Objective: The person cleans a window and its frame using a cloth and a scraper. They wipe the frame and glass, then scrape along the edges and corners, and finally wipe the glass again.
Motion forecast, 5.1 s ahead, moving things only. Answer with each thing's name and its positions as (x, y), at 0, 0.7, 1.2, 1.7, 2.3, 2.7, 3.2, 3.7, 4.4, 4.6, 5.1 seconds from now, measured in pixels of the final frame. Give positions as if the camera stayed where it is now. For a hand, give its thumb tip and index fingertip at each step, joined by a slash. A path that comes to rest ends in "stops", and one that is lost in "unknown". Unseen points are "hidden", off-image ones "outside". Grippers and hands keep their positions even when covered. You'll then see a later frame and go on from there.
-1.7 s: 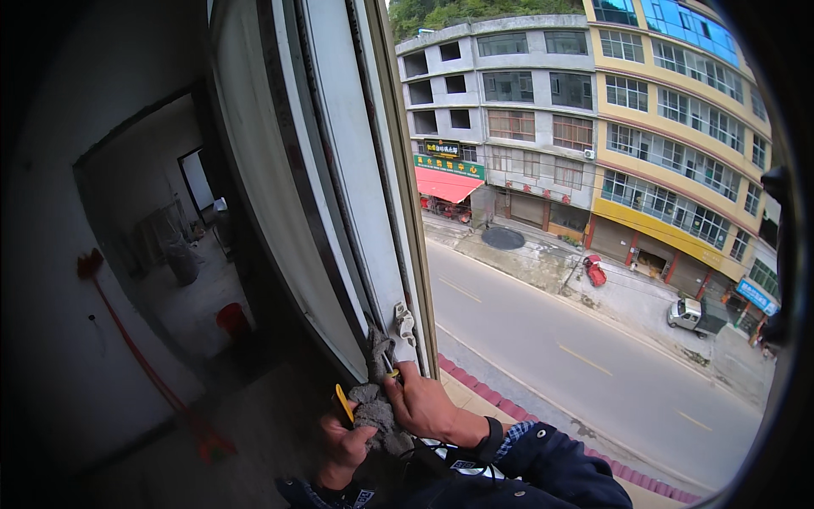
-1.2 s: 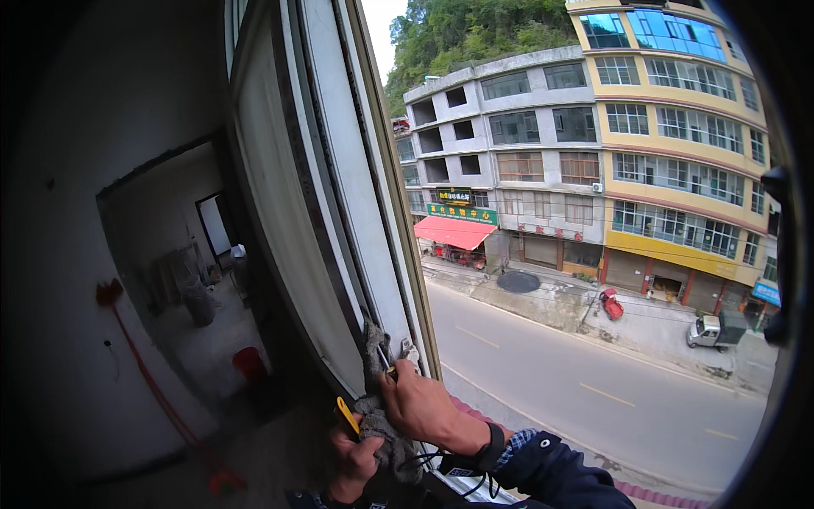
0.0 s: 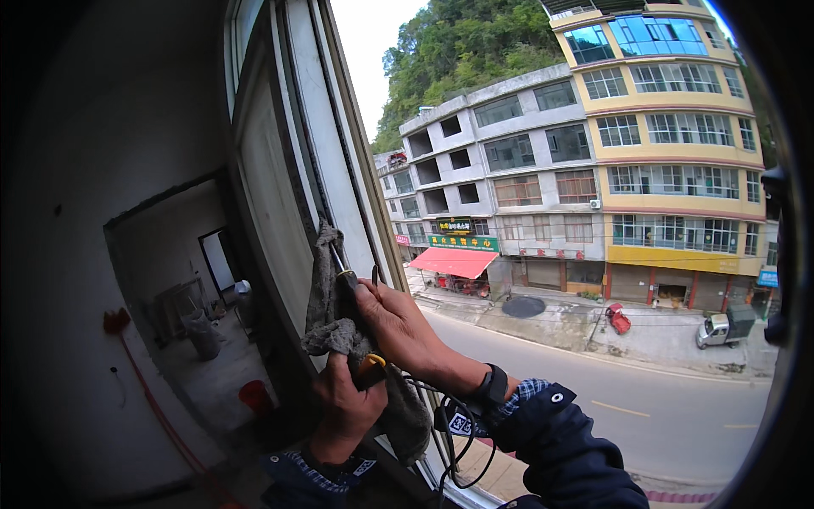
grey cloth: (343, 337) (351, 344) (312, 326) (353, 189) (383, 171) (418, 284) (395, 326) (424, 320) (421, 341) (403, 370) (431, 486)
yellow-handled scraper: (370, 368) (370, 383) (267, 388) (273, 187) (322, 151) (322, 263) (260, 295) (390, 249) (365, 263) (319, 344) (361, 505)
black-handled screwdriver: (347, 276) (354, 276) (331, 201) (344, 105) (365, 11) (427, 161) (561, 340) (589, 425) (628, 454) (634, 468) (618, 483)
thin brass-colored brush: (375, 276) (397, 297) (368, 220) (405, 202) (452, 179) (485, 164) (623, 357) (627, 441) (651, 466) (652, 480) (640, 490)
left hand: (387, 360)/(349, 334) (380, 373)/(356, 346) (317, 380)/(279, 340) (329, 198)/(323, 165) (363, 169)/(368, 150) (382, 283)/(384, 252) (379, 355)/(339, 297) (425, 277)/(368, 253) (399, 296)/(386, 271) (375, 362)/(368, 343) (407, 503)/(380, 466)
right hand: (359, 291)/(345, 299) (379, 303)/(371, 278) (355, 221)/(352, 195) (366, 52)/(371, 51) (377, 32)/(371, 30) (452, 173)/(438, 149) (597, 360)/(565, 337) (605, 439)/(587, 435) (637, 459)/(626, 469) (641, 474)/(631, 484) (625, 487)/(618, 496)

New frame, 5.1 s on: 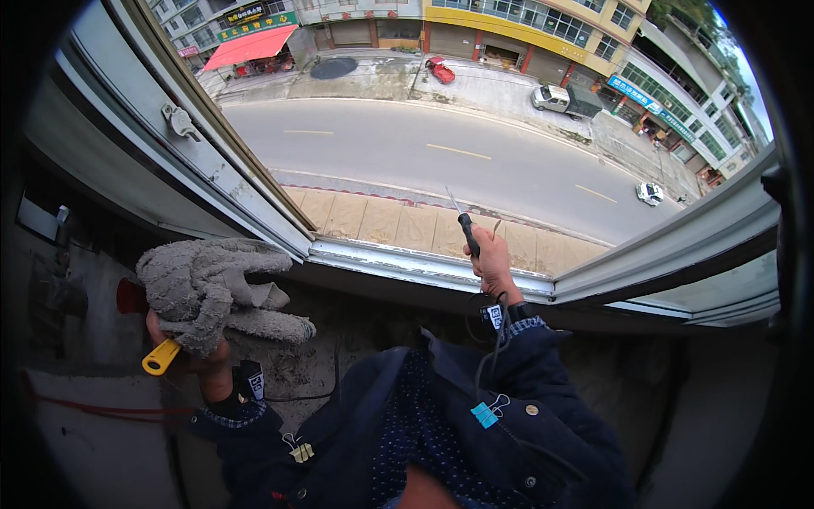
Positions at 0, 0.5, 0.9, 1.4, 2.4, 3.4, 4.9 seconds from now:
grey cloth: (214, 286) (311, 270) (311, 250) (354, 266) (305, 314) (291, 331) (295, 327)
yellow-handled scraper: (163, 356) (290, 257) (306, 256) (377, 265) (283, 304) (270, 324) (277, 330)
black-handled screwdriver: (464, 220) (463, 227) (470, 242) (482, 255) (302, 300) (294, 322) (303, 343)
thin brass-colored brush: (496, 229) (491, 234) (493, 249) hidden hidden hidden (297, 242)
left hand: (195, 325)/(156, 294) (301, 271)/(285, 253) (315, 269)/(299, 251) (385, 283)/(377, 270) (294, 323)/(305, 310) (266, 335)/(287, 328) (298, 334)/(299, 338)
right hand: (475, 224)/(471, 236) (472, 233)/(466, 251) (473, 248)/(469, 264) (489, 258)/(483, 269) (316, 319)/(308, 291) (298, 339)/(293, 316) (296, 249)/(290, 219)

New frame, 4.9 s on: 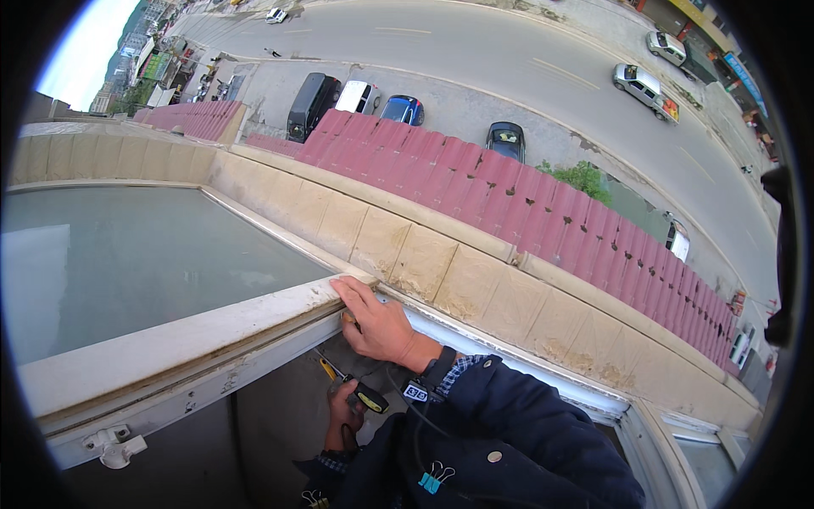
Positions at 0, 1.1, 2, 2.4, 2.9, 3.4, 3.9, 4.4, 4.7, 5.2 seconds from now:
grey cloth: (350, 366) (371, 372) (368, 359) (377, 362) (378, 371) (382, 370) (387, 377) (390, 374) (394, 371) (406, 393)
yellow-handled scraper: (329, 370) (346, 367) (335, 371) (337, 371) (334, 375) (340, 374) (348, 370) (368, 359) (373, 355) (389, 363)
black-handled screwdriver: (356, 387) (373, 384) (362, 379) (364, 379) (359, 384) (363, 383) (372, 386) (383, 376) (387, 371) (392, 382)
thin brass-colored brush: (348, 316) (360, 314) hidden hidden hidden hidden hidden (591, 488) outside (500, 500)
sliding glass window sash: (140, 267) (140, 267) (140, 267) (70, 257) (81, 225) (98, 207) (192, 169) (390, 242) (189, 256) (189, 256)
left hand: (351, 378)/(353, 378) (369, 377)/(370, 368) (364, 379)/(365, 377) (366, 380)/(368, 379) (357, 381)/(361, 385) (363, 381)/(367, 385) (376, 387)/(377, 383) (387, 379)/(389, 374) (390, 376)/(392, 372) (392, 392)/(411, 385)
right hand: (349, 321)/(339, 281) (353, 318)/(342, 284) (347, 341)/(361, 338) (285, 337)/(284, 287) (259, 346)/(252, 270) (261, 354)/(257, 279) (392, 436)/(390, 392) (567, 443)/(617, 431) outside outside/(481, 449)

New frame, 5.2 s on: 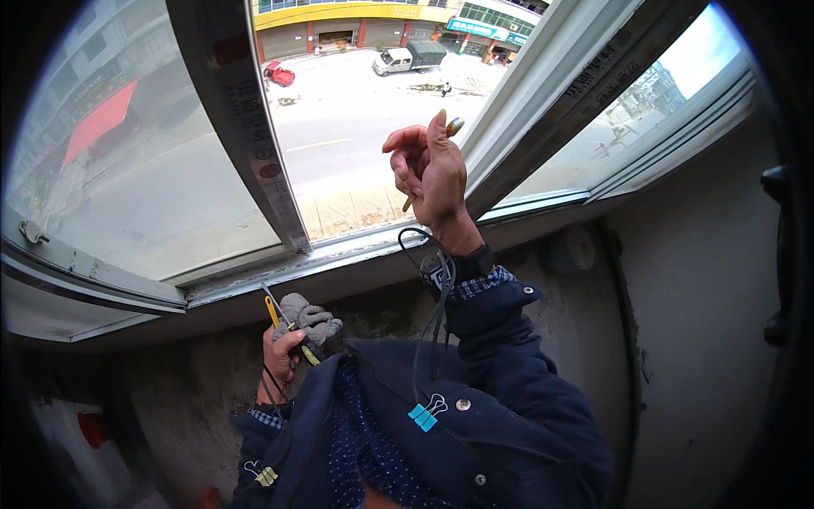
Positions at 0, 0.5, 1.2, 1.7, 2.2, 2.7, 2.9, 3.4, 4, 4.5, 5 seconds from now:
grey cloth: (310, 323) (327, 326) (297, 346) (305, 338) (289, 339) (265, 336) (254, 341) (248, 337) (252, 341) (281, 321) (282, 310)
yellow-handled scraper: (272, 313) (287, 293) (280, 314) (287, 316) (267, 307) (243, 313) (230, 319) (217, 319) (221, 325) (254, 301) (256, 290)
black-handled screwdriver: (291, 327) (302, 320) (282, 338) (290, 346) (275, 338) (256, 339) (248, 343) (235, 336) (238, 340) (269, 319) (270, 309)
thin brass-colored brush: (435, 153) (314, 212) (298, 235) (321, 239) (329, 235) (360, 207) (406, 177) (327, 104) hidden hidden hidden
sliding glass window sash: (140, 146) (140, 146) (140, 146) (140, 146) (140, 146) (140, 146) (140, 146) (120, 102) (172, 100) (228, 99) (240, 98)
left hand: (300, 330)/(306, 318) (306, 330)/(321, 310) (278, 349)/(307, 333) (289, 359)/(311, 348) (276, 349)/(301, 333) (262, 347)/(282, 335) (251, 350)/(265, 341) (242, 339)/(254, 328) (246, 344)/(253, 329) (270, 329)/(284, 312) (274, 313)/(286, 310)
right hand: (448, 113)/(387, 152) (307, 195)/(276, 240) (286, 221)/(260, 258) (318, 210)/(287, 244) (331, 205)/(296, 239) (334, 197)/(336, 218) (377, 159)/(373, 174) (260, 106)/(324, 63) (331, 97)/(398, 64) (465, 111)/(483, 117) (479, 116)/(491, 121)

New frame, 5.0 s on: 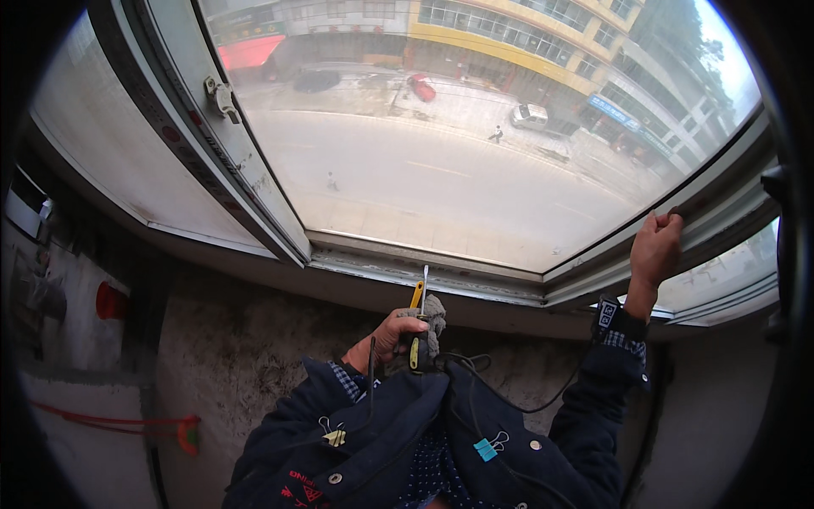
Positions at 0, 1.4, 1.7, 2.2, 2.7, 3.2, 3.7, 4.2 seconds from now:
grey cloth: (432, 324) (362, 335) (354, 341) (368, 327) (389, 325) (377, 317) (373, 329) (407, 314)
yellow-handled scraper: (416, 296) (341, 314) (328, 316) (343, 308) (365, 302) (341, 299) (340, 304) (388, 305)
black-handled screwdriver: (421, 319) (351, 334) (341, 336) (363, 327) (411, 307) (420, 304) (411, 305) (402, 318)
thin brass-colored brush: hidden (443, 286) (423, 287) (392, 317) hidden hidden hidden hidden
left hand: (424, 324)/(434, 326) (356, 332)/(368, 331) (345, 335)/(356, 334) (366, 327)/(374, 324) (386, 324)/(396, 318) (359, 314)/(369, 313) (357, 316)/(365, 318) (381, 308)/(403, 319)
right hand: (653, 212)/(661, 220) (437, 277)/(413, 298) (419, 278)/(395, 302) (378, 339)/(390, 334) (414, 337)/(411, 322) (408, 325)/(416, 326) (409, 330)/(411, 317) (402, 343)/(407, 328)

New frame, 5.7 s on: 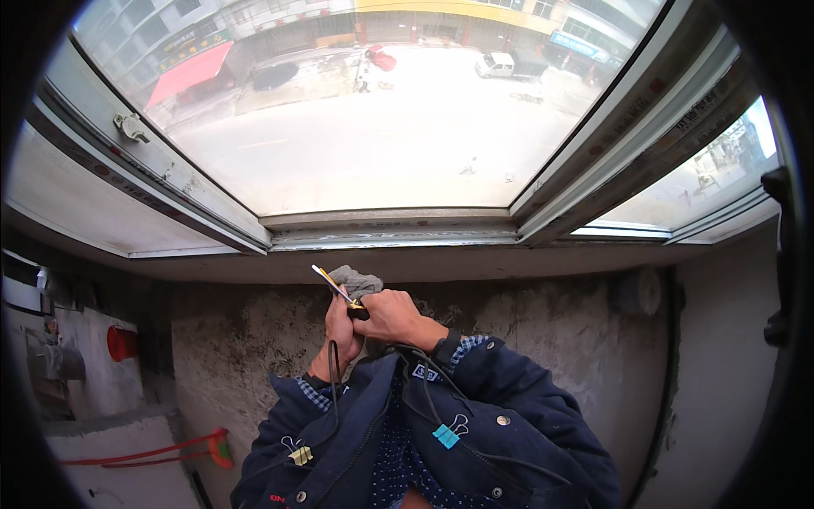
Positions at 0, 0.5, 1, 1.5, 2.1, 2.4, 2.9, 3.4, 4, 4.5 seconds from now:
grey cloth: (357, 284) (377, 276) (377, 274) (363, 273) (422, 265) (464, 263) (462, 298) (415, 339) (378, 367) (384, 310)
yellow-handled scraper: (331, 282) (353, 277) (358, 278) (353, 298) (395, 277) (445, 276) (461, 302) (452, 296) (381, 301) (402, 227)
black-handled screwdriver: (351, 303) (373, 296) (380, 290) (369, 304) (408, 291) (459, 290) (478, 309) (466, 305) (408, 317) (436, 245)
left hand: (341, 289)/(355, 281) (355, 279)/(376, 266) (351, 272)/(376, 261) (335, 272)/(365, 267) (387, 251)/(419, 257) (432, 252)/(462, 259) (461, 301)/(457, 288) (409, 340)/(410, 326) (358, 357)/(370, 332) (358, 321)/(358, 301)
right hand: (359, 320)/(372, 315) (375, 314)/(388, 308) (378, 313)/(388, 306) (363, 329)/(373, 331) (398, 312)/(408, 309) (451, 311)/(451, 307) (471, 333)/(464, 329) (451, 327)/(447, 327) (394, 345)/(388, 344) (406, 276)/(399, 279)

